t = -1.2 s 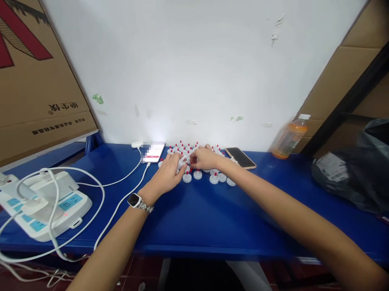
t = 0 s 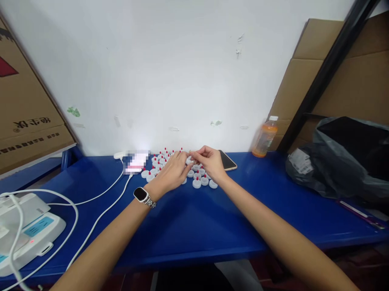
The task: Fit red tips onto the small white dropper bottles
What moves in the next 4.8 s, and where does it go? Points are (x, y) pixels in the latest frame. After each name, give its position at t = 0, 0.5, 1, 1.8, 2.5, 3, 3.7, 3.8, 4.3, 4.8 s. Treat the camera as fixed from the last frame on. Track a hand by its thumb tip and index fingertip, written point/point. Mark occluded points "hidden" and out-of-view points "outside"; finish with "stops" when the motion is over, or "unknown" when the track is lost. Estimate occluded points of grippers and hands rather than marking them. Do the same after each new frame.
small white dropper bottle: (190, 160) (179, 164) hidden hidden hidden hidden hidden hidden hidden hidden
small white dropper bottle: hidden hidden (167, 169) (196, 162) (164, 169) (177, 171) (178, 163) (175, 164) (174, 168) hidden
left hand: (193, 165)/(191, 163) (183, 168)/(181, 157) (175, 167)/(175, 170) (204, 163)/(203, 157) (169, 171)/(168, 167) (179, 177)/(177, 177) (177, 173)/(174, 160) (168, 166)/(169, 163) (172, 171)/(172, 173) (201, 166)/(199, 170)
right hand: (191, 152)/(197, 157) (182, 156)/(185, 157) (179, 166)/(179, 164) (209, 156)/(209, 157) (174, 179)/(177, 179) (179, 163)/(182, 167) (182, 158)/(183, 160) (180, 160)/(180, 162) (181, 168)/(181, 170) (219, 163)/(218, 163)

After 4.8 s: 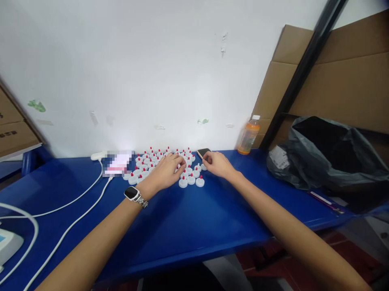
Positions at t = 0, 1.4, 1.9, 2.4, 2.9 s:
small white dropper bottle: (179, 166) (146, 171) (155, 176) (157, 174) (156, 169)
left hand: (186, 165)/(185, 169) (151, 174)/(151, 172) (162, 180)/(161, 179) (161, 178)/(161, 177) (151, 174)/(149, 173)
right hand: (205, 161)/(204, 161) (158, 168)/(158, 170) (156, 170)/(159, 171) (160, 169)/(166, 174) (168, 170)/(170, 172)

